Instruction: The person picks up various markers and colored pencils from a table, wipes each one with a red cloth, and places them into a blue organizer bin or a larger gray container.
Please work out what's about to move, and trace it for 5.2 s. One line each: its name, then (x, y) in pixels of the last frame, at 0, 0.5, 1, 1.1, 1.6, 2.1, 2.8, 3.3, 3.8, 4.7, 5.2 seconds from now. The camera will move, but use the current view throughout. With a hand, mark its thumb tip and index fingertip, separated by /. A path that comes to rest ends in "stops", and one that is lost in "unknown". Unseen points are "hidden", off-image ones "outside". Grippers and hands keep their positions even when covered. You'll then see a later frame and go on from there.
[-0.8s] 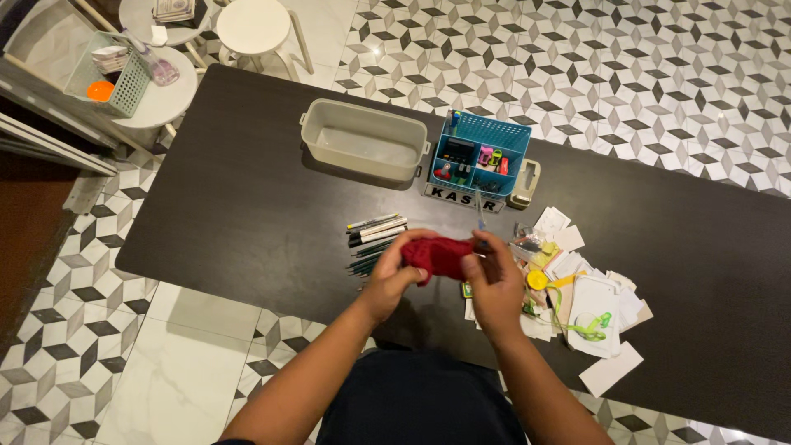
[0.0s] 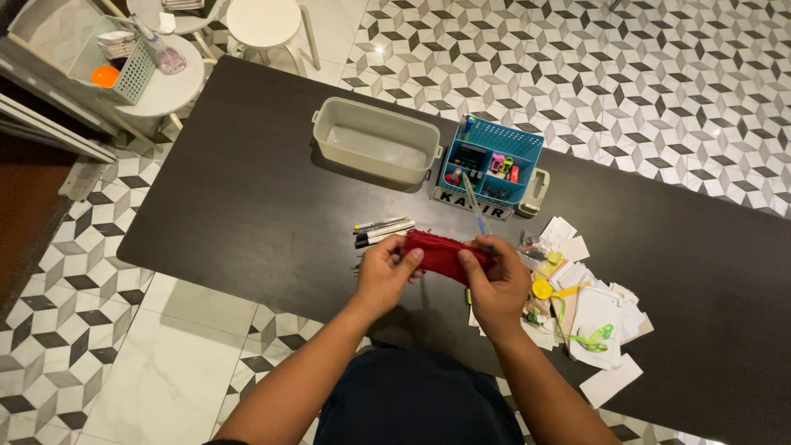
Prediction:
red cloth: (442, 253) (437, 242) (432, 245) (437, 250) (448, 257) (433, 232) (475, 254) (473, 251) (444, 237) (434, 226) (447, 215)
long translucent blue pen: (476, 210) (419, 244) (426, 235) (430, 233) (429, 235) (438, 251) (469, 234) (463, 234) (455, 251) (432, 226) (444, 211)
left hand: (420, 250)/(420, 244) (406, 249)/(414, 227) (415, 266)/(417, 235) (421, 269)/(428, 234) (442, 265)/(447, 254) (426, 235)/(433, 224) (468, 261)/(476, 246) (465, 256)/(476, 244) (438, 242)/(447, 228) (428, 227)/(439, 214) (443, 218)/(454, 210)
right hand: (464, 255)/(477, 238) (432, 284)/(436, 267) (447, 275)/(450, 268) (449, 273)/(459, 267) (454, 279)/(468, 277) (465, 279)/(465, 273) (488, 273)/(486, 275) (486, 277)/(485, 279) (478, 277)/(479, 281) (460, 257)/(459, 261) (472, 243)/(467, 252)

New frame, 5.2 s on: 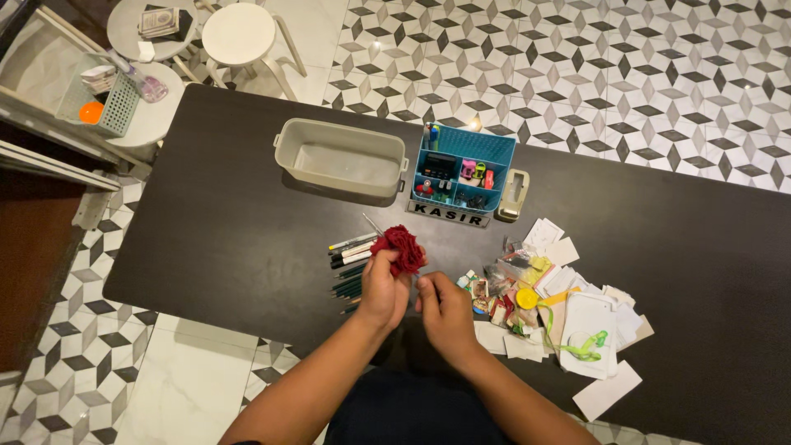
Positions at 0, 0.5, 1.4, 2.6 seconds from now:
red cloth: (399, 248) (403, 217) (357, 205) (436, 220)
long translucent blue pen: (392, 247) (403, 237) (446, 239) (457, 135)
left hand: (394, 253)/(407, 242) (392, 233)/(398, 221) (353, 209)/(355, 201) (457, 145)/(453, 130)
right hand: (422, 281)/(419, 289) (428, 274)/(427, 277) (481, 258)/(480, 252) (463, 139)/(464, 128)

